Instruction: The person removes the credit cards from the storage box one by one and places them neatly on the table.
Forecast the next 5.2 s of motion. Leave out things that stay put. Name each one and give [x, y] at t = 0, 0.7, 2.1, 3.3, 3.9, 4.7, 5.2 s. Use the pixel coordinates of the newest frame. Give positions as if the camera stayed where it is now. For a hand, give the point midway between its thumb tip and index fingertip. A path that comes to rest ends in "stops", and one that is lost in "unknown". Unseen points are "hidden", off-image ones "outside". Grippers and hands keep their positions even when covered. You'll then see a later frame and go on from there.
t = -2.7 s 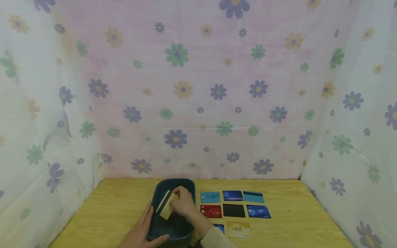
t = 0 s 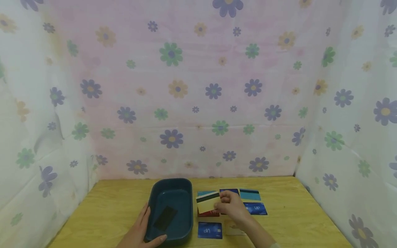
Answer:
gold card with black stripe: [208, 203] [229, 207] [262, 225] stops
right hand: [211, 201] [233, 206] [266, 224] [267, 226] [270, 229] [263, 225] [248, 220]

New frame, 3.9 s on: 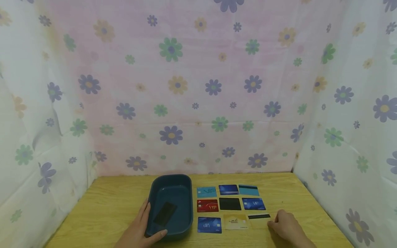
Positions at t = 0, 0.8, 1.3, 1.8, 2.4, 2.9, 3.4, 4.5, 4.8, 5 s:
right hand: [268, 224] [262, 220] [247, 215] [222, 212] [190, 210] [175, 210] [166, 207] [162, 211] [163, 211] [164, 208]

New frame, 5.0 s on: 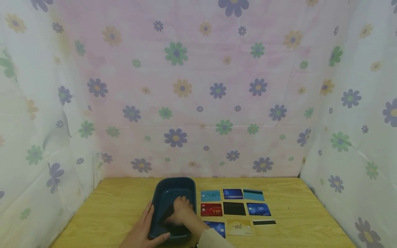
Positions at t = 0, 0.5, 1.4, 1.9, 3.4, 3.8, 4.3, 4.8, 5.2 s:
black card: [167, 215] [167, 214] [167, 215] [168, 215] [188, 205] [195, 206] [200, 208] [211, 213] [214, 225]
right hand: [168, 211] [165, 209] [165, 208] [165, 206] [188, 198] [195, 201] [202, 203] [212, 208] [217, 220]

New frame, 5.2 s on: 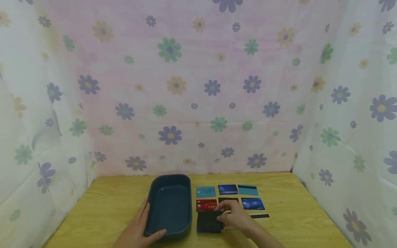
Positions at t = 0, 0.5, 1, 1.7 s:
black card: [210, 221] [210, 241] [209, 242] hidden
right hand: [212, 216] [212, 235] [210, 241] unknown

